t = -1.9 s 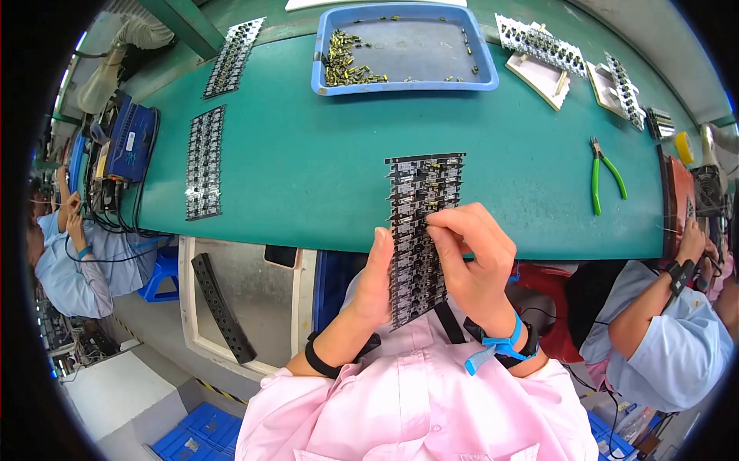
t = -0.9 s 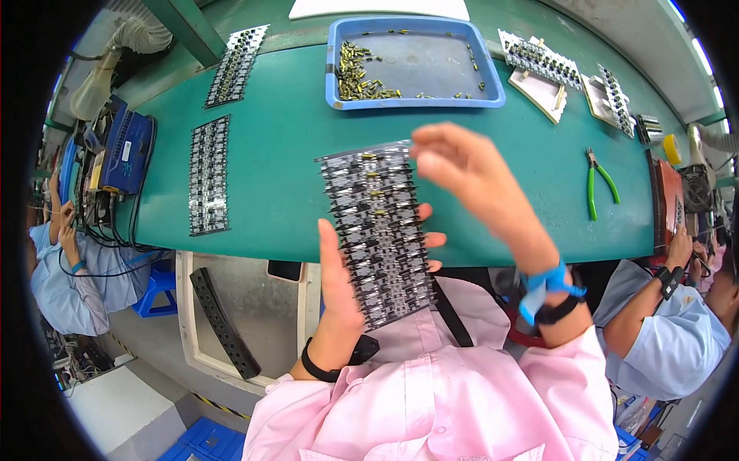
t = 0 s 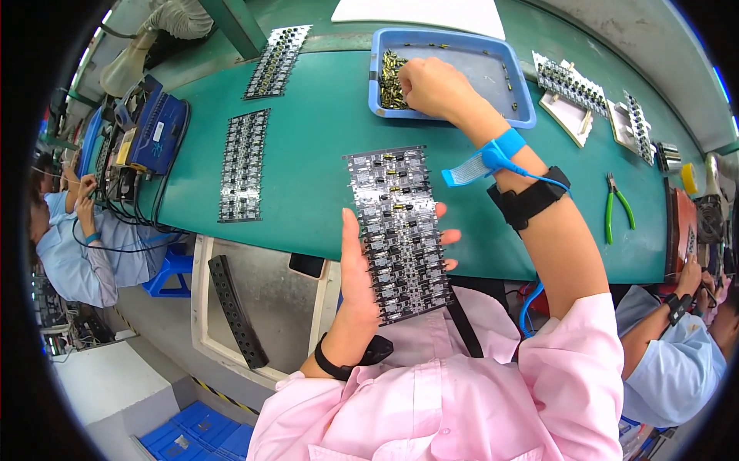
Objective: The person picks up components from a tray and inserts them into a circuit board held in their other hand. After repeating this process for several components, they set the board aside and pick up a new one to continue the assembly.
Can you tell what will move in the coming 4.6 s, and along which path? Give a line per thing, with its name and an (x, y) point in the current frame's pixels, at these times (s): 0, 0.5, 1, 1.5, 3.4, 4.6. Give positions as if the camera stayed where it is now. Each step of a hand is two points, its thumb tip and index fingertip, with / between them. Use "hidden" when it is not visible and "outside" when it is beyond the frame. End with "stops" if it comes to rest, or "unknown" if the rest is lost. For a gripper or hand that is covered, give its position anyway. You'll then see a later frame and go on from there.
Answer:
black circuit board panel: (400, 235) (440, 236) (465, 235) (457, 238) (456, 242) (428, 227)
left hand: (346, 209)/(422, 192) (390, 207)/(465, 200) (409, 210)/(483, 214) (413, 217)/(468, 216) (411, 219)/(469, 222) (381, 205)/(439, 196)
right hand: (416, 93)/(414, 86) (506, 168)/(498, 157) (488, 233)/(487, 231) (474, 234)/(477, 232) unknown

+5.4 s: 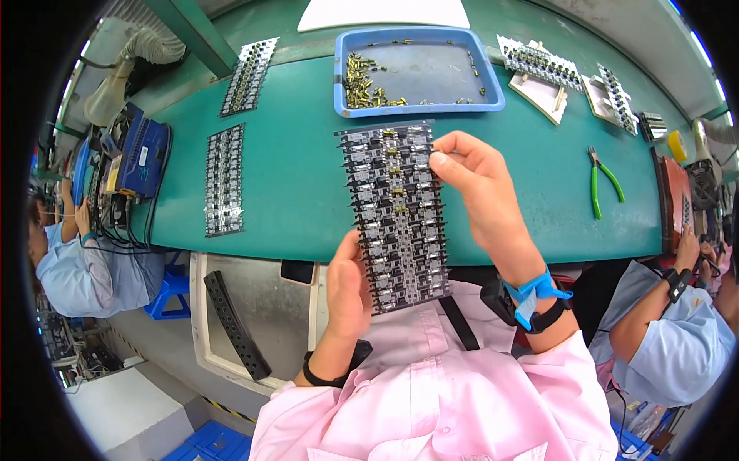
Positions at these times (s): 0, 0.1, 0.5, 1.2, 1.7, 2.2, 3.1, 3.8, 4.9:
black circuit board panel: (396, 217) (390, 209) (369, 194) (403, 196) (449, 209) (447, 209) (441, 208) (431, 205) (412, 189)
left hand: (343, 245)/(383, 231) (357, 252)/(365, 239) (346, 228)/(345, 231) (382, 226)/(380, 231) (433, 248)/(429, 250) (429, 254)/(424, 254) (426, 252)/(419, 254) (418, 242)/(416, 245) (397, 228)/(395, 222)
right hand: (432, 158)/(428, 160) (421, 147)/(417, 149) (400, 72)/(405, 68) (454, 98)/(451, 97) (472, 216)/(471, 211) (467, 221)/(467, 215) (463, 218)/(462, 214) (463, 227)/(447, 214) (425, 191)/(427, 171)

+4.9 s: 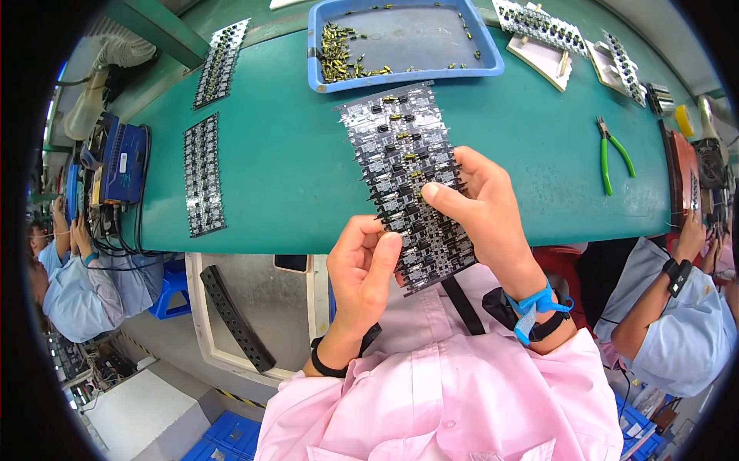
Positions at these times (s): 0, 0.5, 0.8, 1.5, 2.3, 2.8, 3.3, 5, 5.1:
black circuit board panel: (409, 188) (366, 189) (334, 189) (360, 223) (450, 206) (441, 206) (440, 208) hidden hidden
small black and yellow capacitor: hidden hidden hidden hidden (473, 219) (454, 219) (454, 224) stops
left hand: (394, 235)/(391, 228) (336, 223)/(334, 211) (304, 224)/(302, 213) (325, 262)/(322, 247) (425, 242)/(422, 232) (421, 245)/(417, 232) (421, 246)/(417, 234) unknown
right hand: (425, 190)/(426, 165) (423, 128)/(420, 129) (392, 51)/(391, 45) (395, 52)/(382, 45) (482, 226)/(483, 218) (467, 223)/(468, 217) (466, 226)/(470, 222) (460, 227)/(469, 229) (459, 227)/(469, 229)

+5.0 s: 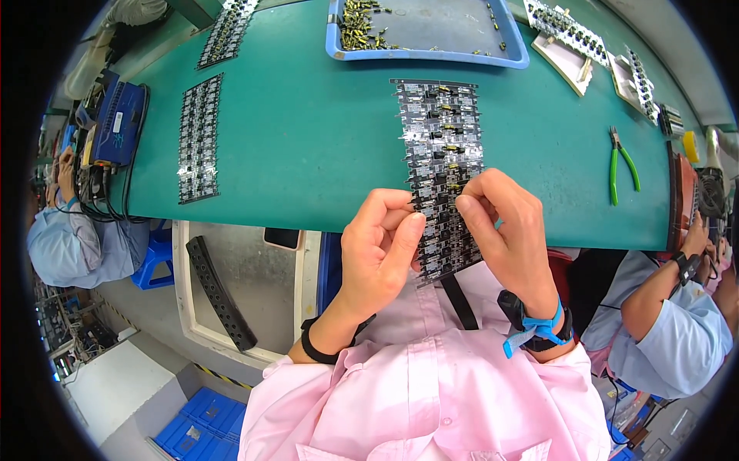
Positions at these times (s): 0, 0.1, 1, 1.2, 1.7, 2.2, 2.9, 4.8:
black circuit board panel: hidden hidden (433, 175) (428, 175) (420, 162) (327, 148) (359, 160) (444, 184)
right hand: (467, 200)/(478, 203) (466, 200)/(477, 203) (456, 200)/(464, 198) (465, 190)/(484, 167) (446, 176)/(456, 150) (417, 25)/(415, 24) (423, 50)/(419, 50) (473, 222)/(477, 220)

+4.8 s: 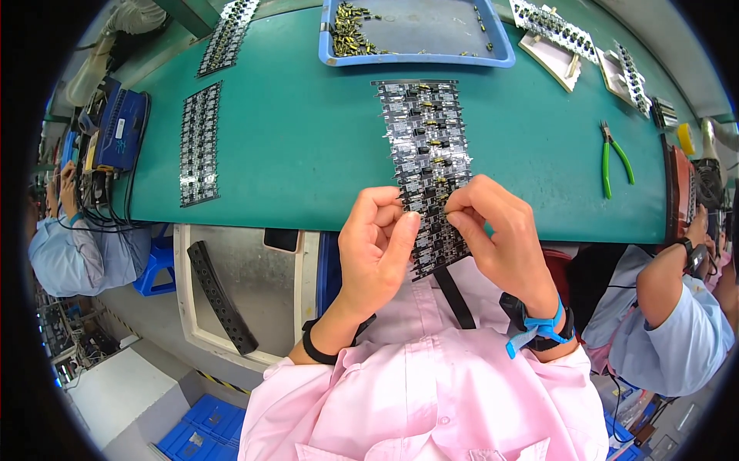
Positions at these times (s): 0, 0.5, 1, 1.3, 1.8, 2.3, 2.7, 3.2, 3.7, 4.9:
black circuit board panel: (428, 176) (419, 172) (405, 161) (366, 146) (314, 138) (345, 162) (422, 153) stops
small black and yellow capacitor: hidden hidden hidden hidden hidden (396, 13) (466, 214) (455, 207) stops
left hand: (415, 218)/(404, 196) (410, 211)/(396, 191) (398, 206)/(382, 180) (355, 188)/(339, 163) (301, 178)/(287, 158) (331, 202)/(317, 179) (413, 196)/(395, 169) (421, 201)/(402, 171) (421, 204)/(402, 174) (418, 206)/(400, 178)
right hand: (459, 213)/(462, 211) (452, 215)/(451, 202) (436, 194)/(450, 149) (418, 157)/(421, 124) (357, 37)/(360, 29) (401, 10)/(393, 16) (483, 209)/(471, 209) (469, 209)/(467, 204) stops

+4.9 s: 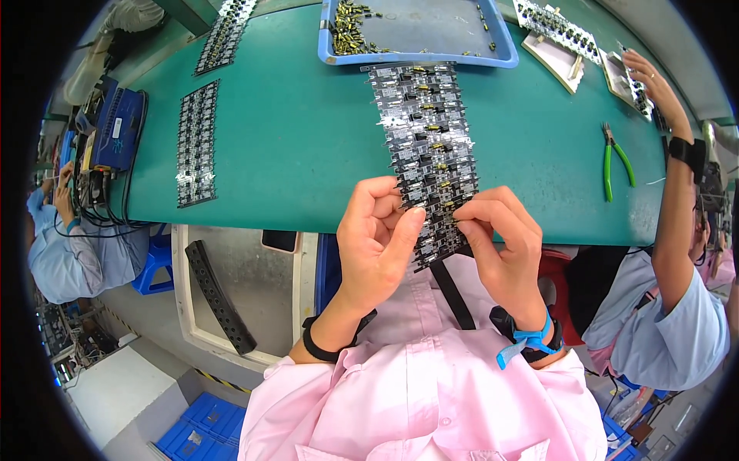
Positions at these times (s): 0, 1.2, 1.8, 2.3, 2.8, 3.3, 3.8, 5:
black circuit board panel: (426, 163) (411, 164) (407, 163) (340, 137) (348, 137) (356, 137) (362, 124) (393, 149)
small black and yellow capacitor: (455, 220) (436, 221) hidden hidden hidden hidden hidden hidden
left hand: (420, 214)/(401, 184) (407, 206)/(391, 181) (399, 217)/(379, 183) (341, 192)/(315, 153) unknown
right hand: (469, 222)/(466, 215) (458, 224)/(449, 213) (444, 217)/(455, 166) (446, 96)/(443, 79) (392, 32)/(389, 20) (418, 10)/outside (371, 19)/(375, 4) (536, 156)/(543, 167)

